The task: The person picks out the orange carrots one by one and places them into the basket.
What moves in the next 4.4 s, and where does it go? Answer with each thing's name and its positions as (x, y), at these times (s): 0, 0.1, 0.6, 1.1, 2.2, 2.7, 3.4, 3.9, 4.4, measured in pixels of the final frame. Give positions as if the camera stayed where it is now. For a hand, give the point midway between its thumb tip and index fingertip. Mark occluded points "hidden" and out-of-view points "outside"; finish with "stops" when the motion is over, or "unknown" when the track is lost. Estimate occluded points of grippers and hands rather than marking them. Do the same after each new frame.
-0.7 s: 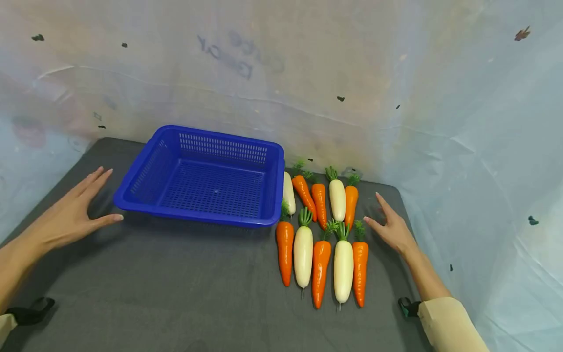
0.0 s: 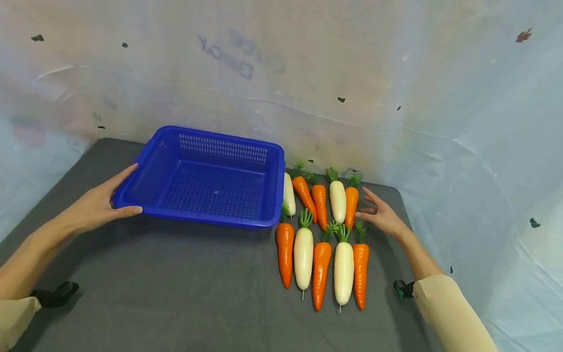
orange carrot: (351, 204) (351, 204) (351, 204) (350, 204) (358, 193) (338, 181) (296, 172) (268, 167) (241, 167)
left hand: (131, 188) (135, 186) (139, 181) stops
right hand: (358, 200) (357, 200) (349, 198) (345, 196) (357, 183) (339, 170) (293, 160) (264, 154) (236, 155)

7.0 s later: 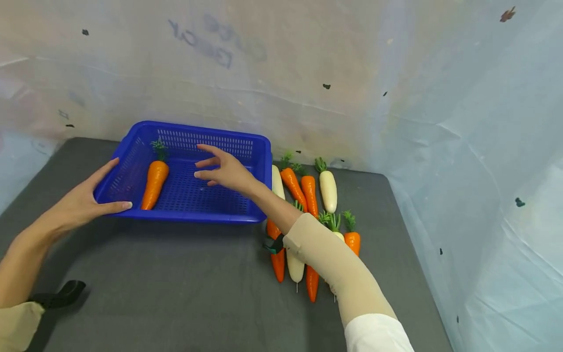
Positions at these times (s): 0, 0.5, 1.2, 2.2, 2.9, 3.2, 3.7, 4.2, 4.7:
orange carrot: (353, 245) (353, 245) (353, 245) (353, 245) (353, 245) (353, 245) (357, 264) (360, 257) (358, 245)
right hand: (191, 160) (222, 164) (274, 177) (337, 213) (354, 237) (352, 242) (346, 246) (352, 238) (352, 223)

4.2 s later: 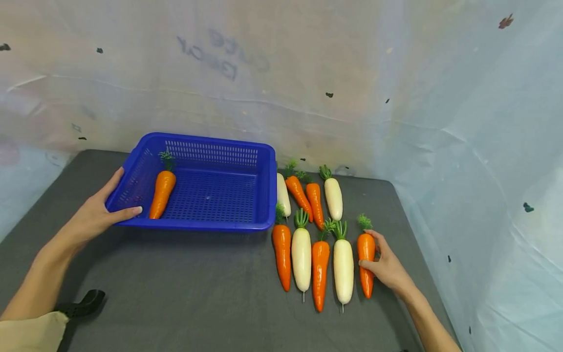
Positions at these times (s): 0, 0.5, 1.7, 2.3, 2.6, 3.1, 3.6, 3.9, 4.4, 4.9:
orange carrot: (366, 262) (363, 248) (307, 213) (266, 198) (249, 191) (226, 183) (205, 185) (194, 187) (184, 191) (184, 194)
right hand: (359, 246) (358, 231) (300, 195) (257, 180) (239, 174) (215, 166) (194, 169) (183, 172) (174, 179) (176, 182)

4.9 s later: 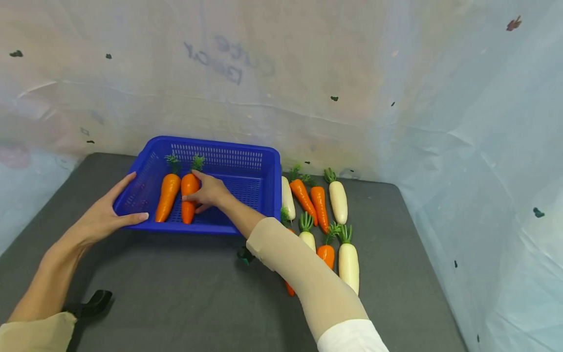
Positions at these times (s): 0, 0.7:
right hand: (182, 185) (191, 174)

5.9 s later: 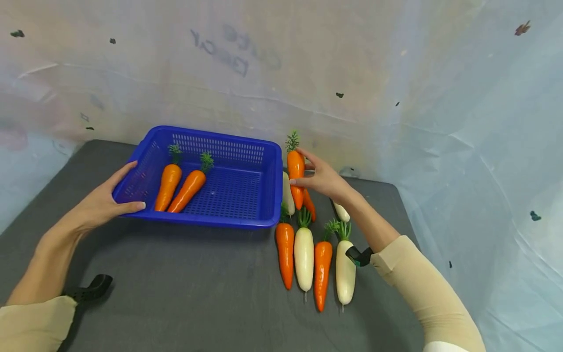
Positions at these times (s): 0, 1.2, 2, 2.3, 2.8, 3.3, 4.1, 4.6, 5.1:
orange carrot: (296, 177) (233, 184) (210, 190) stops
right hand: (289, 164) (224, 172) (200, 182) (195, 183) (197, 180) (212, 167) (260, 165) (294, 179) (321, 200)

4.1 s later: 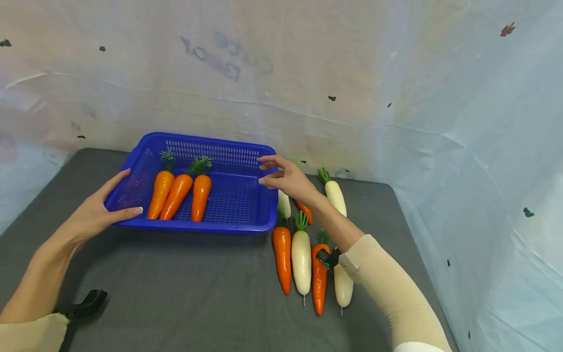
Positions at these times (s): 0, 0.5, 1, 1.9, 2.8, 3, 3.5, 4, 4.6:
orange carrot: (319, 277) (319, 277) (319, 277) (319, 277) (328, 280) (329, 277) (328, 254) (304, 218) (267, 188)
right hand: (255, 170) (289, 182) (317, 202) (319, 253) (310, 259) (311, 254) (309, 231) (294, 196) (256, 166)

